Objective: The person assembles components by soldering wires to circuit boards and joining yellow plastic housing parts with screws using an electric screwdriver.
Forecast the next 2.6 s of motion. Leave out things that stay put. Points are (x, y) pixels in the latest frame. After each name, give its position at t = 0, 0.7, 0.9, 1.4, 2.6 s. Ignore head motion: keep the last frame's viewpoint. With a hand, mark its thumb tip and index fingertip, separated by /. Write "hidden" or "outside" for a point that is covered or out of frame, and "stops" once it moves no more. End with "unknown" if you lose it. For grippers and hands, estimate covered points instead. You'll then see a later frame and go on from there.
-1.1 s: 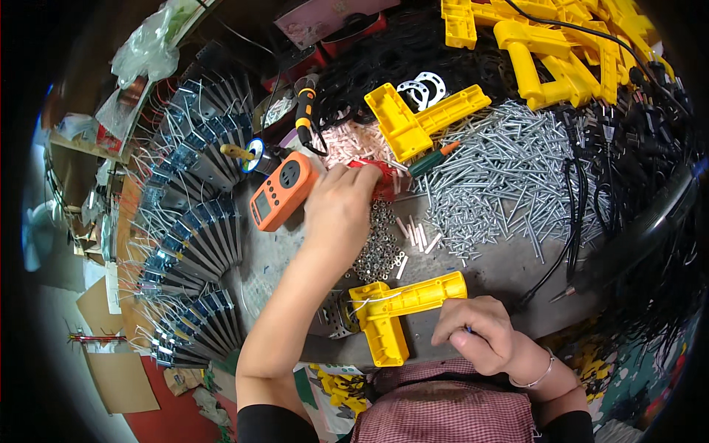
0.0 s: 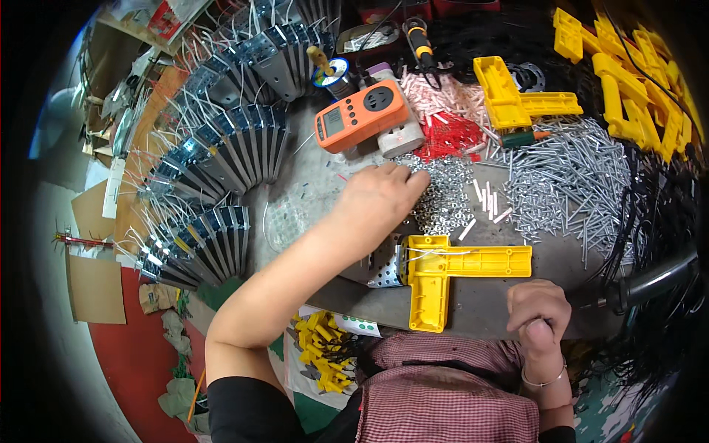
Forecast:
short red wire: hidden (521, 253) (509, 262) (497, 268) (408, 263)
short blue wire: hidden (558, 288) (546, 301) (539, 298) (473, 253)
left hand: (395, 200)/(412, 182) (472, 276)/(477, 230) (467, 279)/(477, 233) (468, 290)/(469, 237) (365, 275)/(352, 209)
right hand: (525, 325)/(513, 327) (504, 263)/(504, 252) (493, 272)/(498, 271) (482, 281)/(484, 278) (448, 255)/(452, 244)

